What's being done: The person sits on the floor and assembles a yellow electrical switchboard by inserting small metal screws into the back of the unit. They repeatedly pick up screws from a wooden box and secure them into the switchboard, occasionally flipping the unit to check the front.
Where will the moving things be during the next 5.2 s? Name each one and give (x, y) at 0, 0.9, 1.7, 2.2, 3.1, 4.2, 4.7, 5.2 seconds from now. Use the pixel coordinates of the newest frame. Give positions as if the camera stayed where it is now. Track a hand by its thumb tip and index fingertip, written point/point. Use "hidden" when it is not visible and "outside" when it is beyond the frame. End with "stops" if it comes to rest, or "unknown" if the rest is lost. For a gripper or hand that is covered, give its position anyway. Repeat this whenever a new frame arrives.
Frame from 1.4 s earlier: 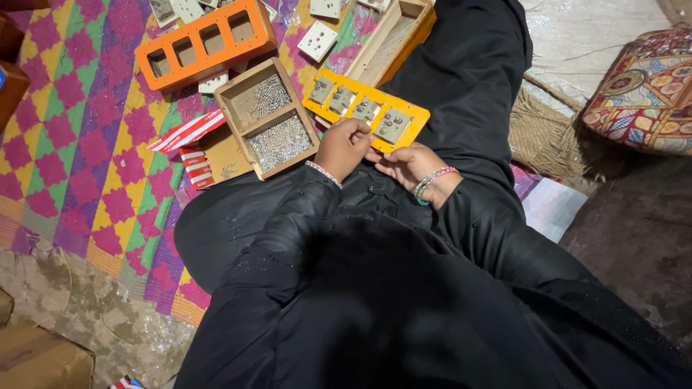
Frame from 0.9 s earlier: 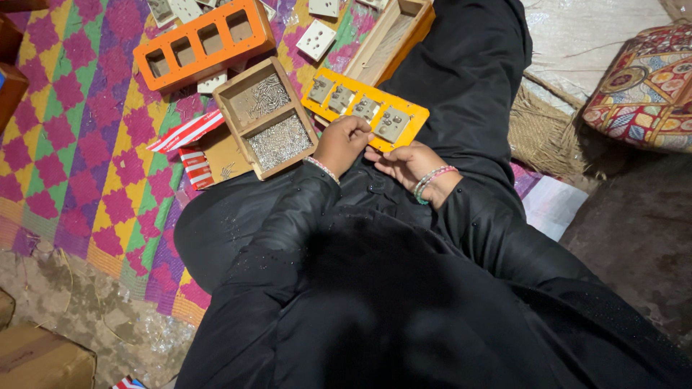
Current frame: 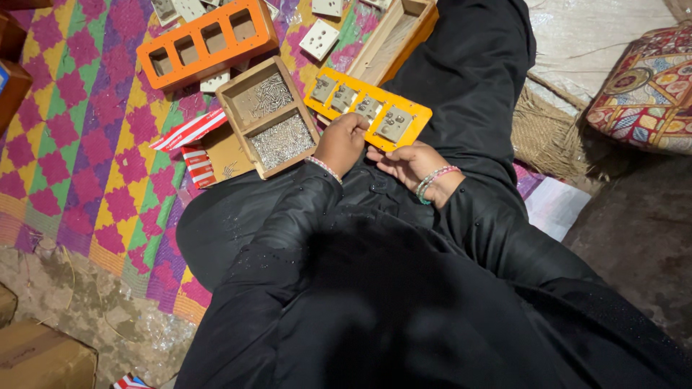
yellow switchboard panel: (368, 108) (365, 107) (368, 106) (370, 97) (363, 102) (354, 105) stops
left hand: (362, 128)/(365, 122) (370, 133)/(365, 129) (285, 129)/(291, 128) (281, 126)/(287, 124) (298, 132)/(303, 129) (297, 131)/(295, 130) (363, 134)/(362, 131) (367, 139)/(366, 134)
right hand: (391, 154)/(377, 139) (388, 153)/(373, 139) (398, 149)/(389, 138) (406, 136)/(397, 133) (400, 139)/(395, 137) (378, 143)/(382, 145) stops

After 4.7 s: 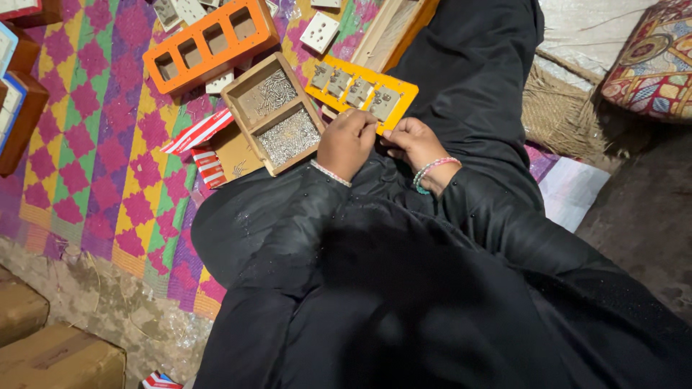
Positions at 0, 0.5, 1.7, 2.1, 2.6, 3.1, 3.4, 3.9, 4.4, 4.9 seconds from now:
left hand: (373, 125)/(371, 122) (378, 129)/(376, 124) (373, 129)/(374, 124) (375, 126)/(370, 121) (376, 126)/(370, 119) (374, 128)/(370, 120) (371, 124)/(369, 116) (371, 125)/(369, 117) (367, 142)/(361, 136) (369, 195)/(364, 185)
right hand: (386, 132)/(390, 132) (387, 132)/(388, 133) (384, 134)/(387, 132) (384, 134)/(387, 132) (385, 134)/(388, 132) (386, 133)/(387, 132) (386, 134)/(387, 132) (385, 134)/(388, 132) (391, 132)/(389, 129) (407, 95)/(402, 112)

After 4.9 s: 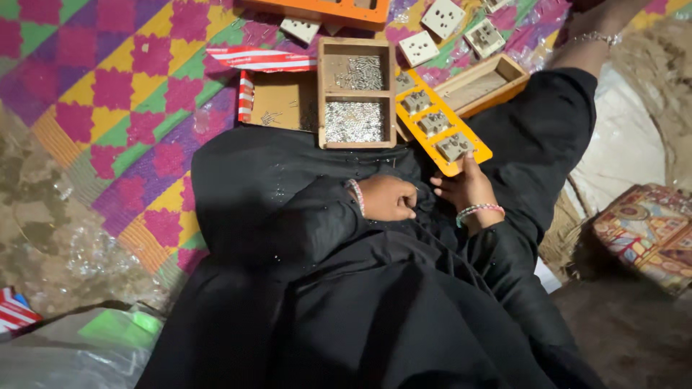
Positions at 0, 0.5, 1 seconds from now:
yellow switchboard panel: (434, 121) (451, 118) (554, 125)
left hand: (411, 216)/(408, 206) (407, 222)/(406, 209) (400, 163)/(400, 163)
right hand: (471, 153)/(451, 163) (501, 146)/(477, 141) (649, 181)/(635, 177)

